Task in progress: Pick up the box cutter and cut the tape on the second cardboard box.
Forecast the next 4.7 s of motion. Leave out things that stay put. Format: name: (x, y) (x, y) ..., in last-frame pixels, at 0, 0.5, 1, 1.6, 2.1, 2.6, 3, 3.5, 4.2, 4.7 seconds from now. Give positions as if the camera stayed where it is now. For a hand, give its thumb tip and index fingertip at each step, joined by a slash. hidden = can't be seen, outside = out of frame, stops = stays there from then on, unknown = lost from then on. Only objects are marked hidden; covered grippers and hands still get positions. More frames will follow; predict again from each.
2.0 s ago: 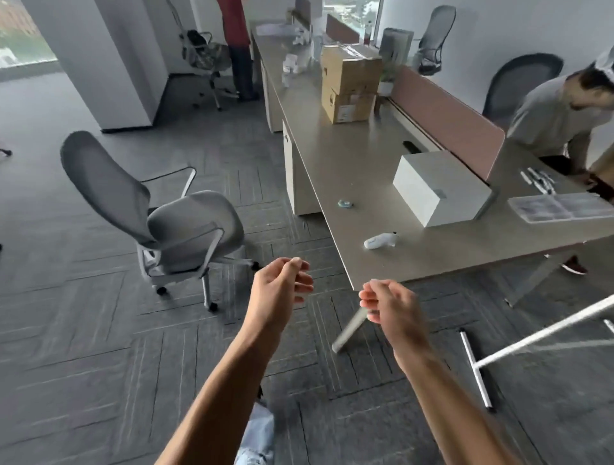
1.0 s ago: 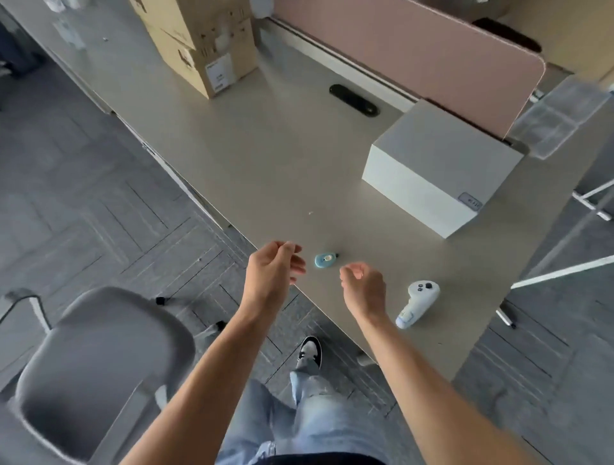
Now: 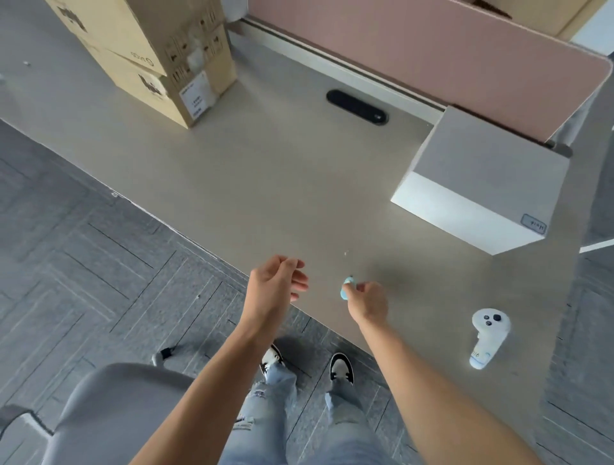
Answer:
small light blue box cutter: (347, 288) (237, 144) outside outside outside outside (200, 11) (299, 155) (233, 148) (189, 128)
taped brown cardboard box: (144, 31) (144, 31) (144, 31) (144, 31) outside (139, 5) (186, 50) (267, 161) (261, 188) (266, 186)
left hand: (288, 265)/(304, 271) (118, 126)/(146, 133) outside/(66, 8) outside outside outside outside (195, 99)/(191, 97) (177, 145)/(173, 129) (166, 150)/(165, 135)
right hand: (348, 284)/(354, 305) (236, 135)/(239, 143) (145, 0)/(150, 24) outside outside outside outside/(183, 1) (289, 142)/(282, 146) (221, 138)/(224, 148) (181, 127)/(189, 125)

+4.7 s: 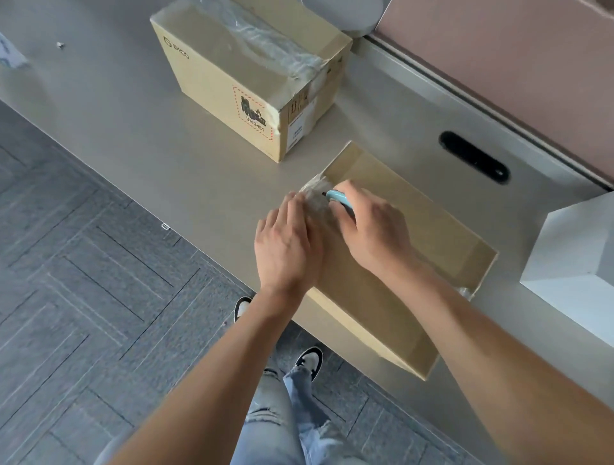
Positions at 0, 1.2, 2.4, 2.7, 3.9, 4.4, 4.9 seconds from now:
small light blue box cutter: (340, 199) (333, 204) (353, 225) (357, 229) (381, 247) (396, 259) (410, 270)
taped brown cardboard box: (389, 259) (390, 258) (388, 254) (384, 253) (379, 251) (364, 248) (362, 245)
left hand: (301, 223)/(300, 202) (305, 221)/(309, 200) (307, 224)/(310, 204) (331, 224)/(312, 201) (356, 242)/(327, 196) (354, 248)/(365, 211) (369, 254)/(378, 230)
right hand: (335, 201)/(339, 195) (327, 207)/(337, 201) (354, 232)/(363, 228) (357, 234)/(367, 230) (384, 252)/(390, 248) (400, 268)/(407, 265) (418, 279)/(424, 278)

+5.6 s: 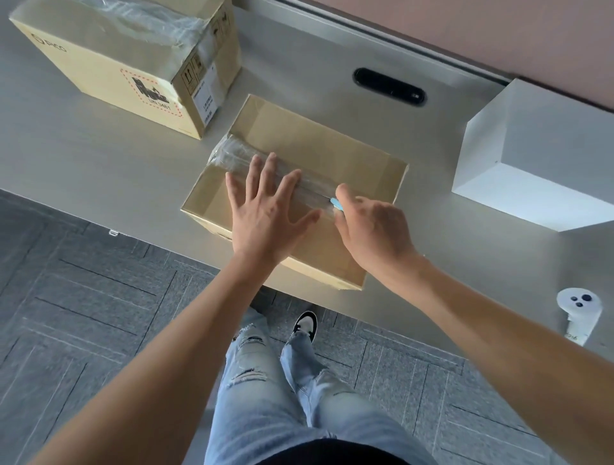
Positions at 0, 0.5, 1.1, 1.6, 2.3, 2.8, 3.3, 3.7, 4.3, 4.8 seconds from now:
small light blue box cutter: (337, 204) (356, 213) (374, 221) (384, 225) (389, 231) (387, 233) (418, 222) (414, 185) (406, 175) (396, 188)
taped brown cardboard box: (297, 192) (297, 192) (298, 195) (299, 193) (305, 192) (308, 192) (311, 192) (308, 189) (307, 184) (308, 164)
left hand: (319, 209)/(294, 171) (318, 210)/(319, 186) (352, 232)/(319, 182) (350, 233)/(358, 204) (386, 241)/(358, 207) (382, 242)/(357, 213) (379, 228)/(360, 200) (370, 223)/(351, 192) (371, 215)/(351, 185) (362, 191)/(352, 165)
right hand: (343, 207)/(348, 204) (367, 219)/(370, 215) (390, 233)/(390, 226) (397, 238)/(396, 220) (383, 244)/(394, 239) (380, 244)/(385, 244) (412, 215)/(403, 230) (409, 180)/(404, 188) (409, 173)/(407, 181) (400, 174)/(397, 194)

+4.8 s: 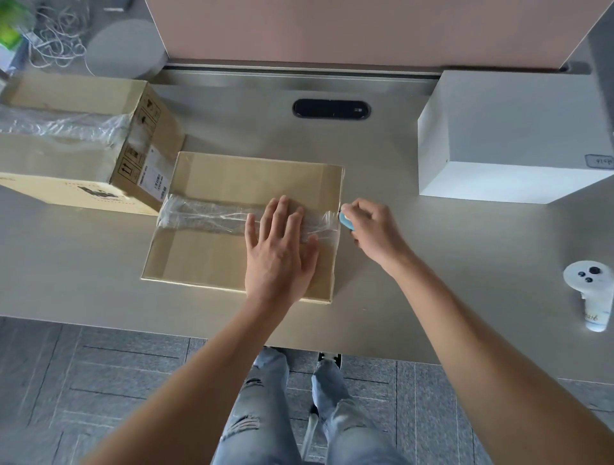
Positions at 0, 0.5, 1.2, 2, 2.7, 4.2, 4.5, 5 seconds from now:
small light blue box cutter: (346, 220) (346, 233) (341, 273) (264, 177) (348, 215) (331, 280) (308, 254) (300, 252)
taped brown cardboard box: (249, 225) (249, 223) (247, 226) (246, 233) (288, 228) (242, 236) (236, 235) (235, 234)
left hand: (310, 236)/(295, 211) (307, 233)/(295, 209) (306, 234)/(295, 210) (218, 279)/(213, 282) (251, 217)/(214, 238) (244, 245)/(247, 214) (248, 246)/(246, 218) (257, 252)/(246, 219)
right hand: (345, 205)/(350, 224) (344, 217)/(351, 237) (340, 259)/(347, 280) (261, 181)/(271, 178) (338, 218)/(350, 228) (318, 272)/(325, 280) (299, 257)/(305, 249) (297, 255)/(302, 245)

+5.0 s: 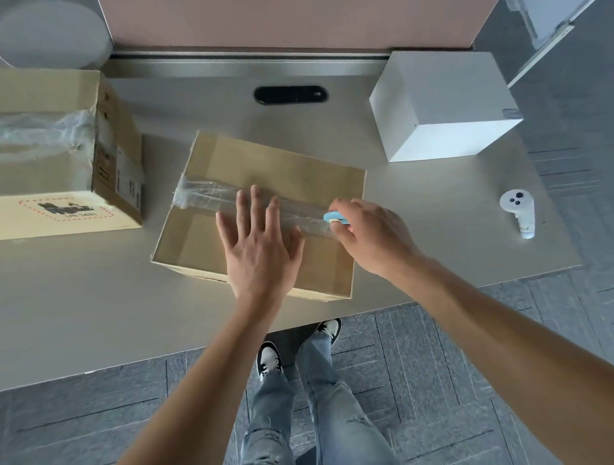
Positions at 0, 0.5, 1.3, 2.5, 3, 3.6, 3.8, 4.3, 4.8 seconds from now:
small light blue box cutter: (336, 218) (335, 220) (354, 225) (367, 235) (369, 238) (399, 219) (389, 196) (382, 188) (375, 191)
taped brown cardboard box: (264, 216) (266, 216) (267, 219) (272, 219) (277, 220) stops
left hand: (293, 227)/(269, 200) (294, 227)/(270, 199) (317, 232)/(271, 198) (339, 237)/(332, 203) (340, 238)/(332, 205) (337, 238)/(331, 205) (338, 241)/(329, 204) (336, 240)/(328, 206) (338, 240)/(321, 203)
right hand: (335, 220)/(335, 211) (340, 223)/(340, 213) (369, 234)/(365, 224) (359, 241)/(358, 236) (359, 242)/(360, 243) (383, 213)/(380, 227) (374, 192)/(372, 203) (370, 185)/(367, 196) (373, 186)/(374, 200)

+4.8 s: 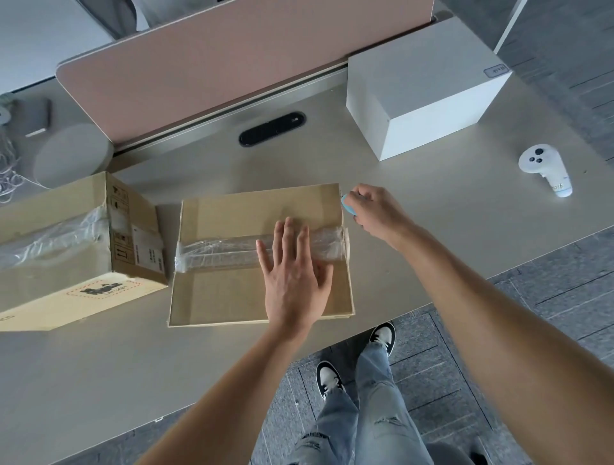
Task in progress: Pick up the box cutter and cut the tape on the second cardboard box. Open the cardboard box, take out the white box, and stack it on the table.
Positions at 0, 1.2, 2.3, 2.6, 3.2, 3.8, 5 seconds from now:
small light blue box cutter: (347, 204) (359, 272) (430, 259) (435, 255) (430, 261) stops
taped brown cardboard box: (261, 255) (260, 258) (257, 260) (258, 259) (257, 264) (255, 270) (262, 295)
left hand: (323, 261)/(301, 229) (325, 261)/(301, 233) (321, 259)/(302, 234) (324, 259)/(303, 235) (286, 286)/(259, 255) (291, 300)/(254, 270) (273, 347)/(254, 319)
right hand: (349, 197)/(356, 210) (356, 255)/(361, 271) (427, 258)/(434, 255) (428, 266)/(437, 253) (321, 277)/(351, 240) (325, 256)/(340, 247) (287, 271)/(284, 246)

